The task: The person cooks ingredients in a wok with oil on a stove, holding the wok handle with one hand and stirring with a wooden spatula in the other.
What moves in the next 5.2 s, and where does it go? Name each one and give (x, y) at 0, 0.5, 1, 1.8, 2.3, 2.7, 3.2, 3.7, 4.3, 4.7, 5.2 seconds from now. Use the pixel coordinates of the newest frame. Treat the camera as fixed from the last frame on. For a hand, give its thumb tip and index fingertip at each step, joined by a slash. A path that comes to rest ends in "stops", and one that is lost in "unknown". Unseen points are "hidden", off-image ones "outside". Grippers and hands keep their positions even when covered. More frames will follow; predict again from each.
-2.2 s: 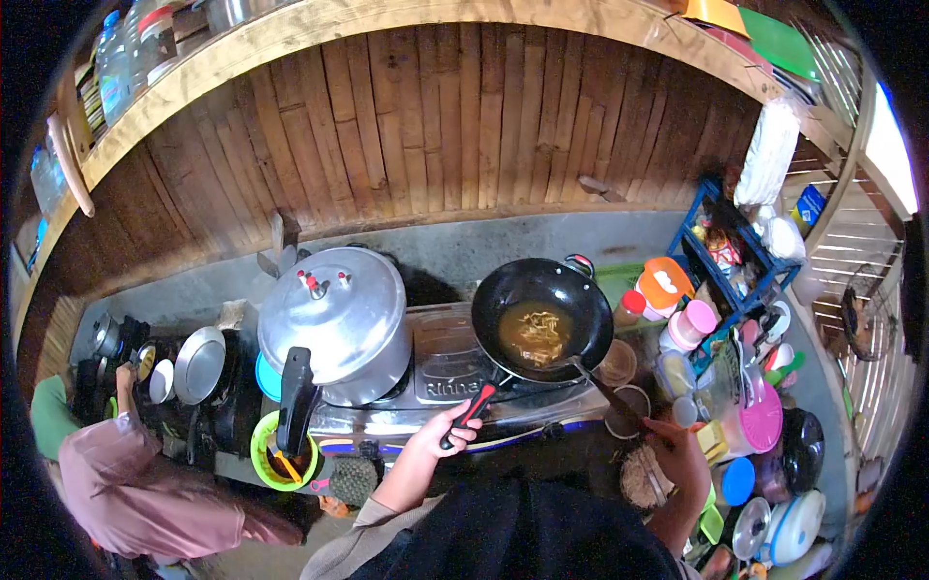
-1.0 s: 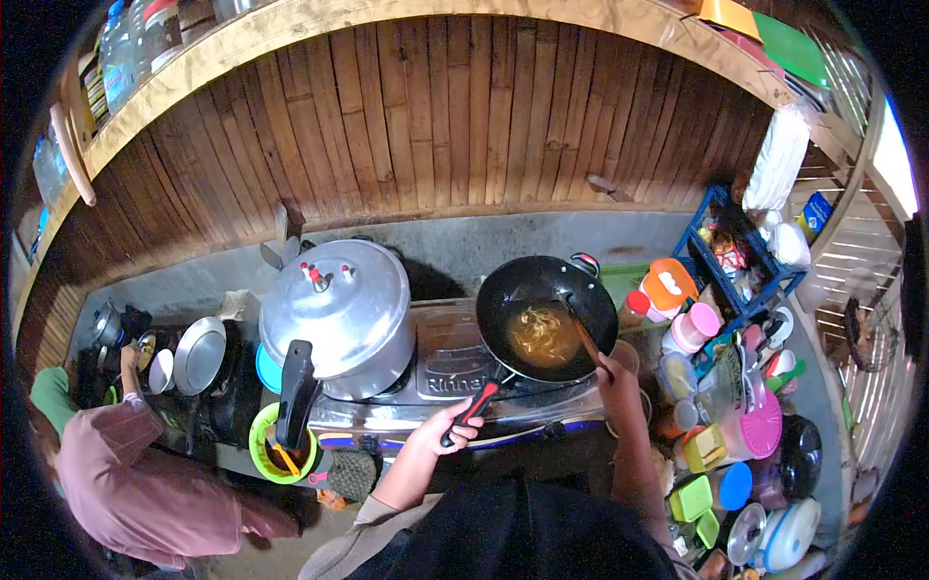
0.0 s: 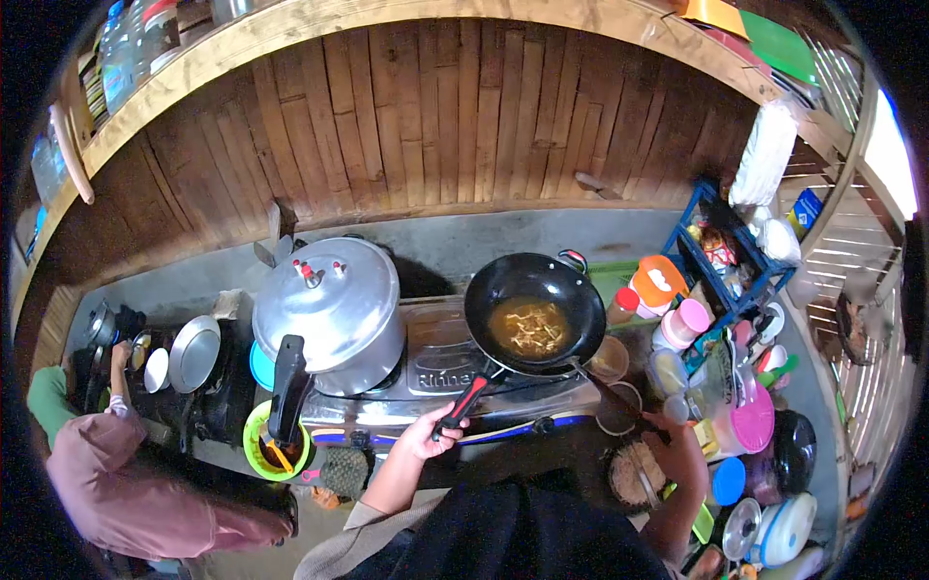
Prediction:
wooden-handled spatula: (611, 396) (553, 368) (565, 331) (603, 383) (607, 389) (553, 353) (580, 334) (602, 376) (587, 375) (546, 336) (581, 339)
left hand: (449, 398)/(469, 401) (455, 408)/(463, 395) (458, 410)/(463, 395) (459, 410)/(468, 400) (460, 412)/(468, 406) (463, 413)/(465, 415) (463, 414)/(465, 416) (464, 415)/(463, 418) (464, 413)/(464, 420) (465, 414)/(465, 421) (465, 415)/(479, 415)
right hand: (646, 434)/(646, 413) (579, 404)/(580, 389) (583, 360)/(586, 345) (645, 419)/(644, 400) (643, 418)/(642, 394) (583, 384)/(583, 365) (602, 357)/(603, 341) (643, 403)/(640, 385) (624, 405)/(621, 386) (570, 369)/(572, 351) (600, 367)/(604, 348)

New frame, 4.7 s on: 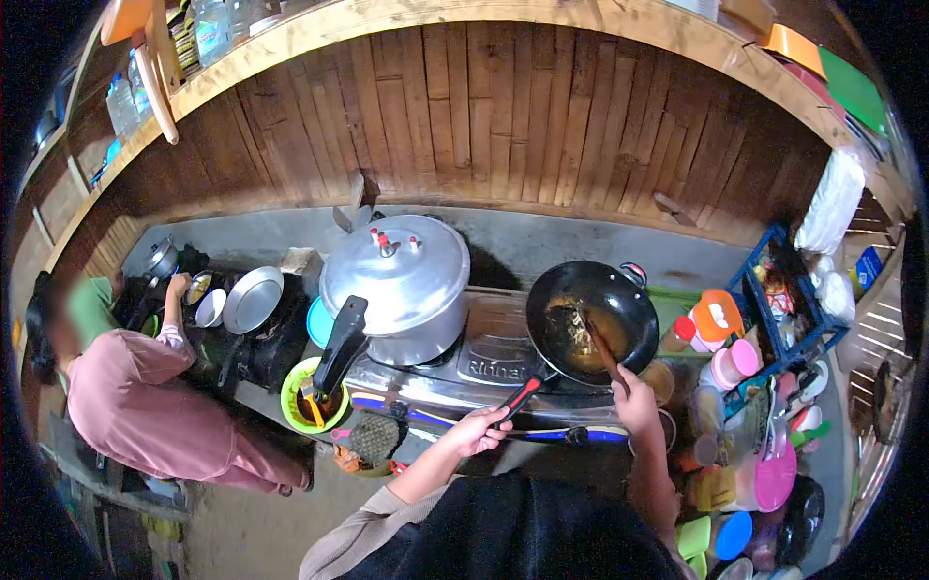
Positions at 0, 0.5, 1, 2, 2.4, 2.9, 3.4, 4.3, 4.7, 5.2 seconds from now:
wooden-handled spatula: (599, 345) (632, 355) (654, 399) (603, 354) (632, 341) (644, 393) (646, 406) (617, 345) (634, 376) (649, 406)
left hand: (506, 404)/(504, 411) (506, 405)/(519, 408) (504, 390)/(525, 406) (516, 387)/(536, 399) stops
right hand: (616, 382)/(621, 365) (644, 386)/(652, 368) (675, 439)/(686, 416) (611, 388)/(619, 367) (635, 373)/(644, 354) (661, 429)/(668, 407) (670, 447)/(675, 424) (625, 374)/(633, 355) (652, 416)/(658, 395) (671, 448)/(676, 427)

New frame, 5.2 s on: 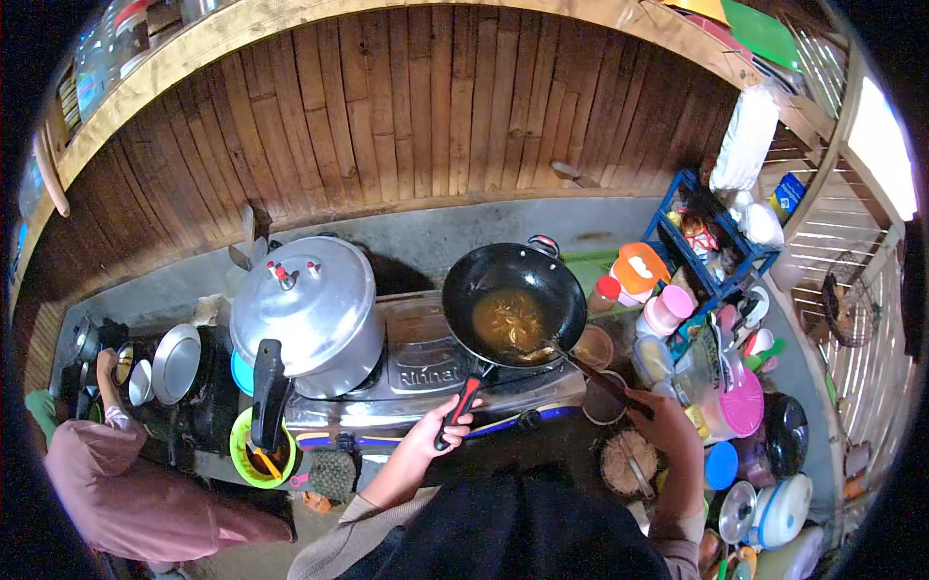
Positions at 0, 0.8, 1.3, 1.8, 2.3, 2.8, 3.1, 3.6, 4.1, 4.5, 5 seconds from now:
wooden-handled spatula: (595, 377) (581, 369) (550, 321) (594, 364) (605, 382) (549, 346) (547, 329) (587, 367) (594, 379) (550, 364) (546, 324)
right hand: (631, 413)/(629, 390) (610, 397)/(608, 375) (568, 351)/(570, 330) (618, 394)/(617, 370) (643, 418)/(640, 392) (571, 375)/(571, 353) (564, 355)/(565, 334) (609, 396)/(610, 374) (634, 416)/(631, 392) (578, 399)/(576, 379) (566, 355)/(565, 334)

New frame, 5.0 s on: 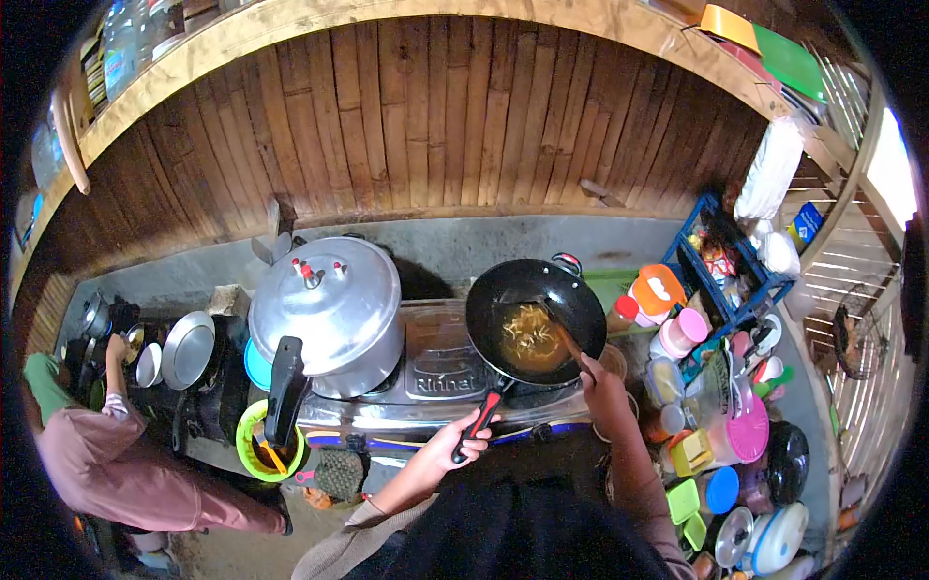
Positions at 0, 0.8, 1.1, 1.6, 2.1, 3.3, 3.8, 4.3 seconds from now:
wooden-handled spatula: (568, 341) (606, 389) (608, 396) (602, 393) (566, 345) (614, 396) (564, 352) (589, 363)
right hand: (585, 373)/(585, 352) (641, 429)/(640, 407) (645, 437)/(643, 416) (636, 430)/(636, 409) (583, 376)/(584, 356) (649, 432)/(646, 410) (580, 386)/(581, 366) (607, 395)/(612, 377)

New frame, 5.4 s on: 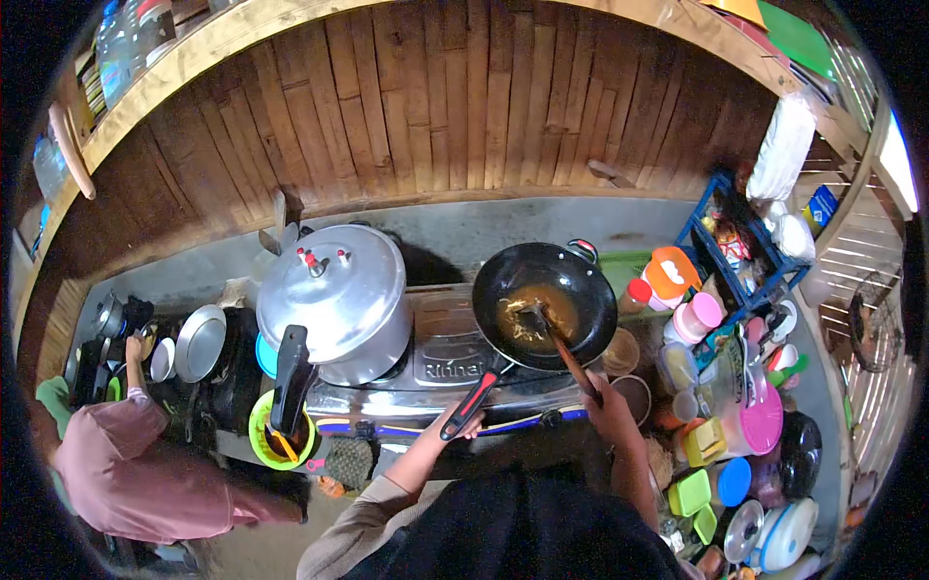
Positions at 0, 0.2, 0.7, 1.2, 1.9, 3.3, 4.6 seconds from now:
wooden-handled spatula: (568, 357) (566, 334) (597, 341) (631, 376) (569, 345) (593, 393) (607, 388)
left hand: (479, 409)/(484, 406) (491, 409)/(494, 388) (496, 405)/(496, 386) (490, 398)/(494, 379) (493, 401)/(491, 393) stops
right hand: (587, 392)/(592, 370) (582, 367)/(586, 345) (614, 373)/(617, 352) (668, 417)/(668, 390) (593, 382)/(595, 361) (621, 436)/(627, 414) (624, 418)/(629, 394)

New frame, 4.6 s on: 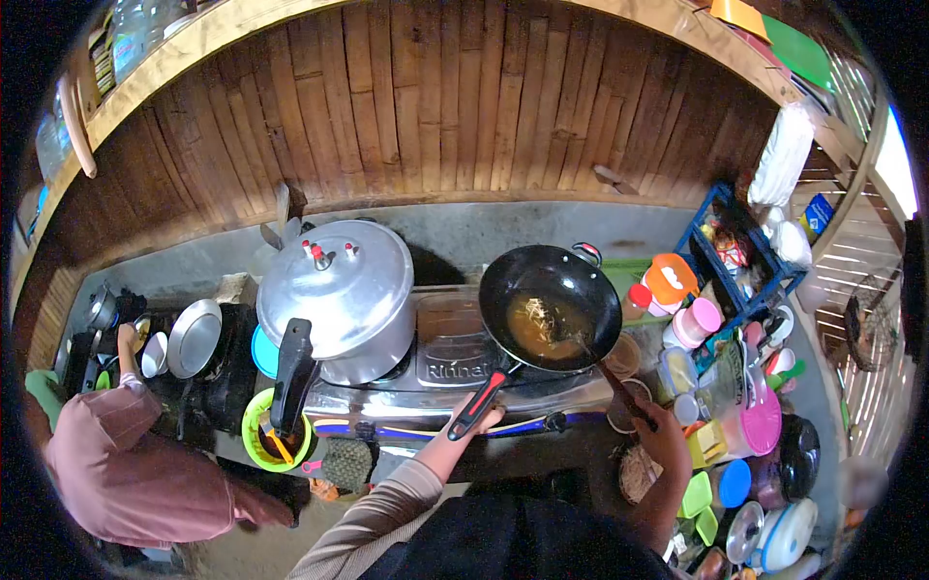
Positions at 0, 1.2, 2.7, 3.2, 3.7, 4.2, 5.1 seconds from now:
wooden-handled spatula: (617, 386) (580, 336) (579, 350) (594, 338) (628, 381) (598, 380) (602, 347)
right hand: (635, 416)/(639, 392) (594, 366)/(597, 346) (600, 384)/(601, 363) (608, 364)/(612, 347) (654, 410)/(654, 387) (626, 415)/(627, 393) (620, 376)/(622, 360)

